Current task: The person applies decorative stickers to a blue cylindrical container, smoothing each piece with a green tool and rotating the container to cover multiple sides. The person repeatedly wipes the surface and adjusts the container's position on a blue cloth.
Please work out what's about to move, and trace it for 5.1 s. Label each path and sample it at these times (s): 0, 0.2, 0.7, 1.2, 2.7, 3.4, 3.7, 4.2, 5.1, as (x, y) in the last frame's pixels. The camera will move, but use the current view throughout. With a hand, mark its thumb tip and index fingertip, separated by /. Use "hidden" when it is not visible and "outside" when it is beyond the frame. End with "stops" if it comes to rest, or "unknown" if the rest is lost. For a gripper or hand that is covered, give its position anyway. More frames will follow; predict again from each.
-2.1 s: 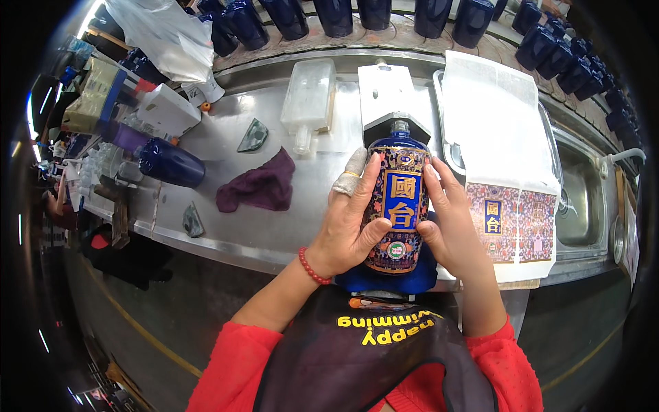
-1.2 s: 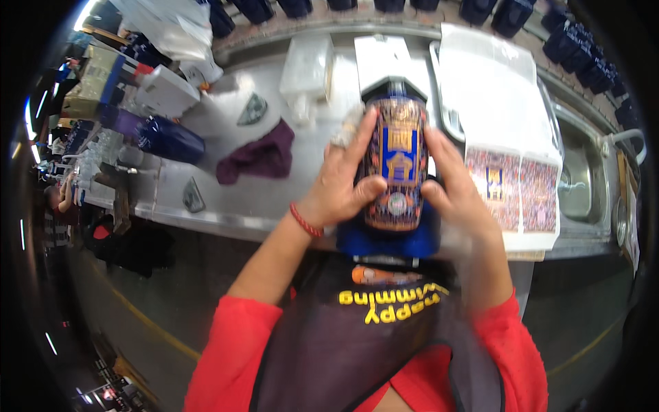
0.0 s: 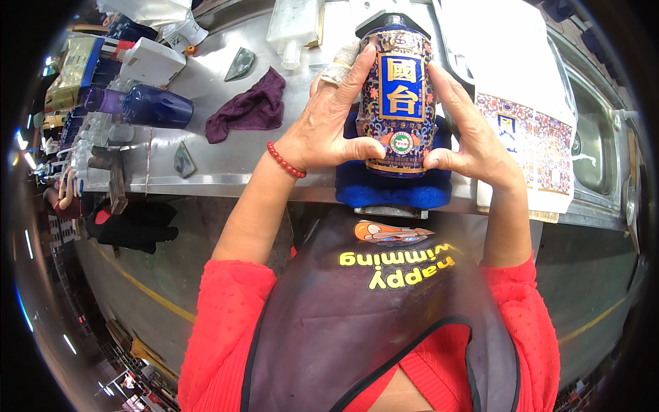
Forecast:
green scraper: hidden hidden hidden hidden hidden (445, 70) (397, 43) (388, 125) (451, 135)

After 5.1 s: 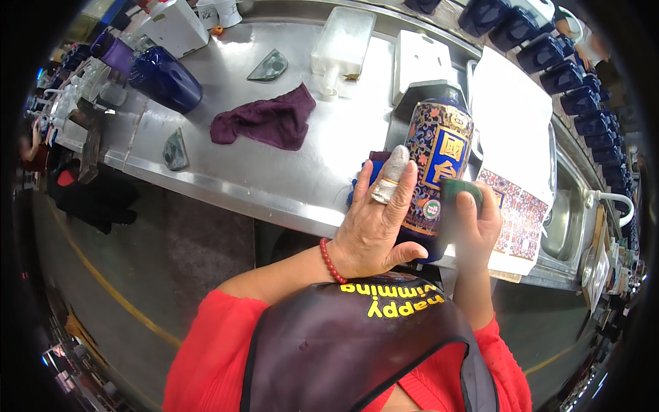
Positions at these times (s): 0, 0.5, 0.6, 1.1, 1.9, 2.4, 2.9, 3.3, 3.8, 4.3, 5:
blue bottle with ornate decal: (433, 168) (438, 164) (437, 163) (437, 163) (432, 165) (428, 163) (425, 162) stops
left hand: (426, 264)/(412, 165) (437, 220)/(411, 123) (436, 207)/(408, 113) (444, 185)/(418, 98) (444, 167)/(431, 97) (431, 231)/(434, 128) (405, 238)/(429, 166) (399, 231)/(435, 183) (393, 228)/(436, 188) (397, 231)/(435, 180) (402, 235)/(419, 158)
right hand: (460, 191)/(459, 193) (456, 192)/(458, 193) (455, 193)/(458, 194) (454, 195)/(456, 198) (467, 166)/(469, 121) (462, 175)/(468, 130) (438, 222)/(441, 188) (432, 231)/(432, 201) (428, 237)/(422, 212) (446, 235)/(450, 208) (474, 174)/(475, 163)

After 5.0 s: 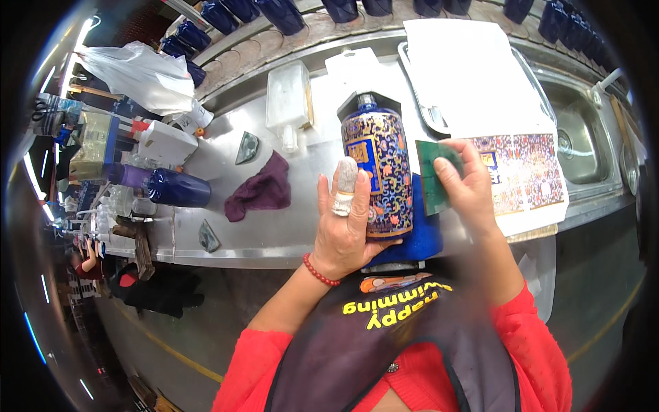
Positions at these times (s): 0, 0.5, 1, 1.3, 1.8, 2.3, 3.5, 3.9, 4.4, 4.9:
green scraper: (436, 175) (415, 139) hidden hidden hidden hidden hidden hidden hidden (441, 225)
left hand: (398, 241)/(363, 172) (399, 241)/(353, 173) (390, 185)/(388, 126) (393, 169)/(392, 120) (416, 240)/(415, 184) (411, 258)/(403, 204) (400, 170)/(389, 120) (400, 166)/(393, 116) (420, 281)/(417, 226) (398, 260)/(398, 212)
right hand: (433, 154)/(434, 142) (419, 122)/(417, 115) (431, 171)/(418, 137) (425, 183)/(400, 148) (441, 184)/(427, 148) (428, 192)/(402, 156) (423, 180)/(399, 137) (424, 177)/(406, 129) (441, 200)/(427, 161) (437, 231)/(406, 214)

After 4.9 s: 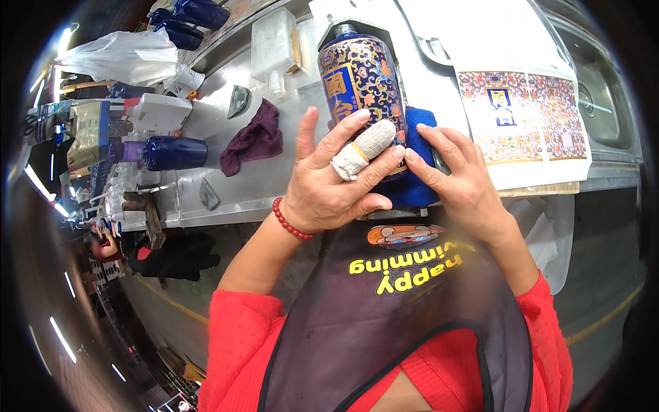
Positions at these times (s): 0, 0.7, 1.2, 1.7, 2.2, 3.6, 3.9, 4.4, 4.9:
green scraper: (441, 162) (441, 162) (441, 162) (441, 162) (441, 162) (438, 178) (439, 176) (438, 183) (433, 187)
left hand: (394, 206)/(394, 151) (377, 203)/(378, 159) (377, 199)/(379, 159) (388, 198)/(401, 172) (383, 185)/(397, 162) (389, 191)/(386, 172) (387, 190)/(384, 173) (391, 195)/(391, 174) (391, 194)/(388, 174)
right hand: (443, 175)/(404, 153) (441, 180)/(406, 162) (442, 186)/(411, 167) (446, 180)/(427, 153) (439, 189)/(414, 165) (438, 173)/(428, 154) (439, 170)/(429, 152) (436, 177)/(427, 158) (430, 179)/(422, 161)

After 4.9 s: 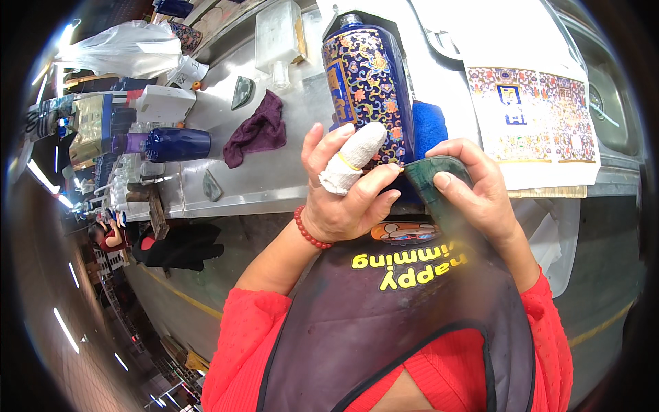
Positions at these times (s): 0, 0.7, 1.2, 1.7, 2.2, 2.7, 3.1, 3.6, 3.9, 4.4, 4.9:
green scraper: (439, 185) (446, 183) (422, 170) (450, 153) (408, 201) (424, 177) (412, 211) (413, 210) (438, 182) (415, 192) (456, 155)
left hand: (395, 190)/(393, 170) (386, 188)/(399, 173) (383, 187)/(387, 169) (388, 188)/(396, 167) (388, 166)/(345, 99) (364, 168)/(340, 95) (388, 183)/(347, 100) (393, 176)/(349, 101) (385, 174)/(342, 97) (358, 152)/(338, 95) (429, 217)/(403, 135)
right hand: (436, 176)/(429, 158) (444, 176)/(436, 156) (420, 164)/(423, 139) (445, 153)/(451, 130) (428, 202)/(413, 192) (435, 189)/(422, 175) (430, 216)/(407, 205) (434, 191)/(413, 179) (435, 194)/(424, 174) (428, 198)/(409, 182) (441, 146)/(447, 134)

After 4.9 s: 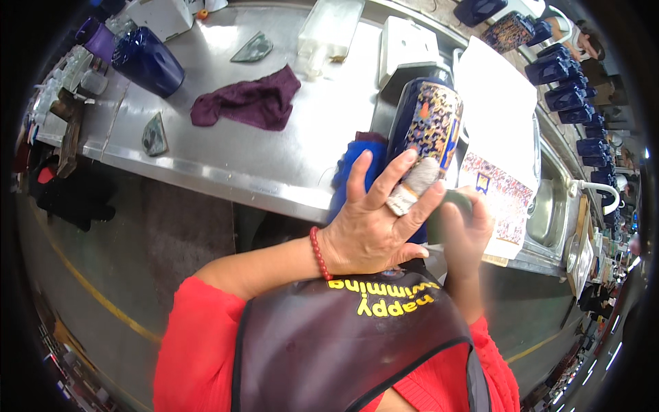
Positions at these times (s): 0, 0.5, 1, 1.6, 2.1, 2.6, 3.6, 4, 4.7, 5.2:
green scraper: (450, 213) (438, 215) (442, 217) (437, 218) (438, 218) (441, 219) (440, 217) (472, 152) (395, 262) (422, 206)
left hand: (428, 256)/(431, 185) (433, 220)/(410, 122) (450, 205)/(430, 99) (441, 142)/(414, 80) (430, 133)/(414, 84) (415, 88)/(412, 89) (416, 84)/(412, 85) (400, 150)/(384, 101) (400, 210)/(398, 131) (392, 211)/(388, 129)
right hand: (443, 203)/(448, 195) (442, 205)/(446, 199) (436, 207)/(441, 200) (433, 210)/(439, 204) (435, 211)/(441, 204) (438, 212)/(444, 204) (439, 210)/(442, 203) (460, 156)/(471, 139) (410, 263)/(401, 249) (424, 203)/(432, 183)

